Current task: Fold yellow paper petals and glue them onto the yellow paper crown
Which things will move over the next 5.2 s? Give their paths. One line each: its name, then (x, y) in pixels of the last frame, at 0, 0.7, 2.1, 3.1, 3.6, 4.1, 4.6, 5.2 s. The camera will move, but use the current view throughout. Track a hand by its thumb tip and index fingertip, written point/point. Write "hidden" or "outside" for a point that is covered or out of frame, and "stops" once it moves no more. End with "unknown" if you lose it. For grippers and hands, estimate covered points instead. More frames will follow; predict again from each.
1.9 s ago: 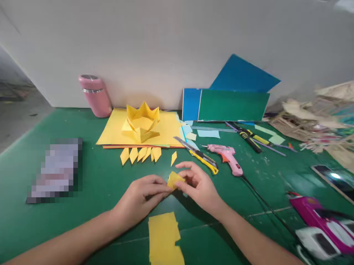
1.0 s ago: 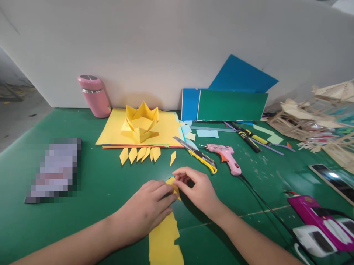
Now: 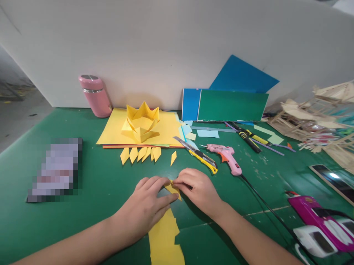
small yellow paper petal: (173, 188) (173, 189) (172, 186) (172, 184) stops
left hand: (168, 200)/(178, 197) (169, 200)/(177, 198) (160, 192)/(169, 199) (153, 192)/(172, 191) (154, 191)/(171, 194) stops
right hand: (174, 181)/(173, 188) (174, 181)/(172, 189) (172, 198)/(169, 183) (175, 188)/(173, 193) (175, 187)/(176, 192) (177, 184)/(180, 190) (175, 183)/(179, 189) (178, 183)/(178, 186)

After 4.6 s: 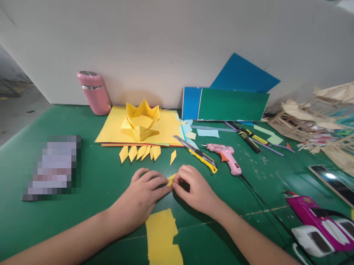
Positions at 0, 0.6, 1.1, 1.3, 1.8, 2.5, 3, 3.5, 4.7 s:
left hand: (153, 191)/(174, 192) (154, 190)/(173, 193) (154, 189)/(171, 193) (153, 189)/(169, 192) (152, 190)/(167, 197) (151, 192)/(170, 193) stops
right hand: (174, 182)/(178, 188) (177, 182)/(177, 185) (174, 188)/(171, 188) (174, 189)/(171, 190) (175, 191)/(171, 191) (174, 189)/(172, 191) (173, 184)/(174, 190) (174, 190)/(172, 191) (174, 181)/(175, 189)

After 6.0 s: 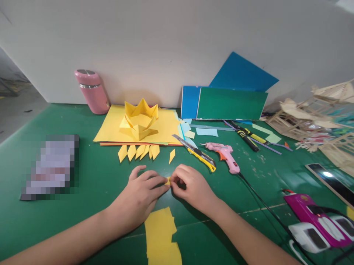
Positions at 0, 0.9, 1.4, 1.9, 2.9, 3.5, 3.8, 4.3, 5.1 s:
small yellow paper petal: (168, 181) (171, 180) (172, 181) (173, 183) (171, 186) (172, 187) (172, 187) (173, 189) (175, 187)
left hand: (154, 190)/(171, 190) (151, 191)/(170, 191) (154, 192)/(171, 191) (154, 191)/(170, 191) (152, 198)/(171, 191) (155, 198)/(172, 192) (153, 197)/(171, 193) (153, 195)/(172, 194) (154, 198)/(172, 191)
right hand: (174, 181)/(175, 186) (174, 184)/(167, 181) (172, 185)/(165, 179) (173, 186)/(171, 184) (174, 181)/(173, 188) (174, 183)/(172, 190) (174, 183)/(173, 191) (173, 184)/(173, 191) (182, 184)/(180, 191)

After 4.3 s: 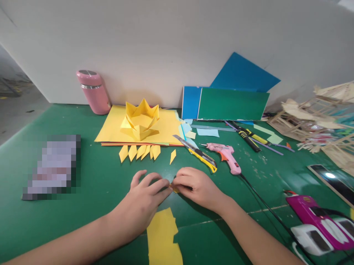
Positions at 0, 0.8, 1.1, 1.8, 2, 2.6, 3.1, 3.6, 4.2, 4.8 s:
small yellow paper petal: (174, 189) (176, 188) (174, 188) (173, 187) (173, 188) (168, 189) (162, 185) (159, 179) (158, 179) (161, 179)
left hand: (154, 196)/(172, 195) (155, 198)/(172, 191) (154, 198)/(172, 191) (153, 197)/(170, 191) (154, 196)/(170, 192) (164, 186)/(165, 192) (161, 178)/(158, 186) (159, 172)/(154, 181) (159, 181)/(156, 183) (161, 177)/(160, 183)
right hand: (174, 184)/(174, 192) (183, 185)/(180, 192) (177, 184)/(175, 185) (179, 185)/(176, 187) (179, 186)/(177, 188) (175, 186)/(171, 187) (163, 181)/(166, 182) (159, 178)/(163, 179) (162, 179)/(162, 183) (163, 180)/(162, 188)

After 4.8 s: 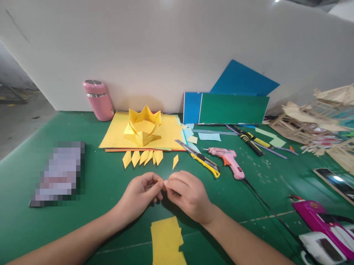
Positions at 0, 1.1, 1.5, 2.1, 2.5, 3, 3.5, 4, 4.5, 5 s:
small yellow paper petal: (165, 185) (163, 184) (164, 183) (162, 184) (164, 186) (171, 186) (167, 175) (166, 179) stops
left hand: (165, 183)/(163, 189) (166, 179)/(163, 189) (165, 178)/(164, 188) (162, 178)/(161, 188) (166, 182)/(160, 190) (168, 189)/(166, 194) (165, 184)/(161, 188) (168, 185)/(164, 190) (166, 188)/(159, 192) (166, 188)/(160, 194)
right hand: (167, 186)/(166, 194) (168, 185)/(164, 191) (167, 182)/(168, 187) (165, 183)/(170, 189) (167, 181)/(170, 189) (168, 180)/(171, 174) (168, 182)/(164, 186) (169, 181)/(166, 186) stops

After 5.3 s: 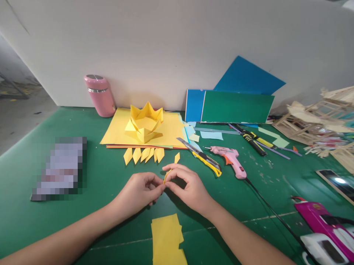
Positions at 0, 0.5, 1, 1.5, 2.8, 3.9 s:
small yellow paper petal: (166, 177) (169, 177) (171, 179) (173, 176) (169, 176) (163, 179)
left hand: (167, 188)/(161, 193) (166, 186)/(162, 190) (166, 188)/(162, 192) (168, 183)/(162, 188) (169, 181)/(162, 184) (167, 181)/(164, 185)
right hand: (168, 182)/(167, 186) (166, 182)/(169, 173) (168, 182)/(180, 172) (170, 179)/(184, 170) (169, 177)/(169, 175) (169, 182)/(170, 185)

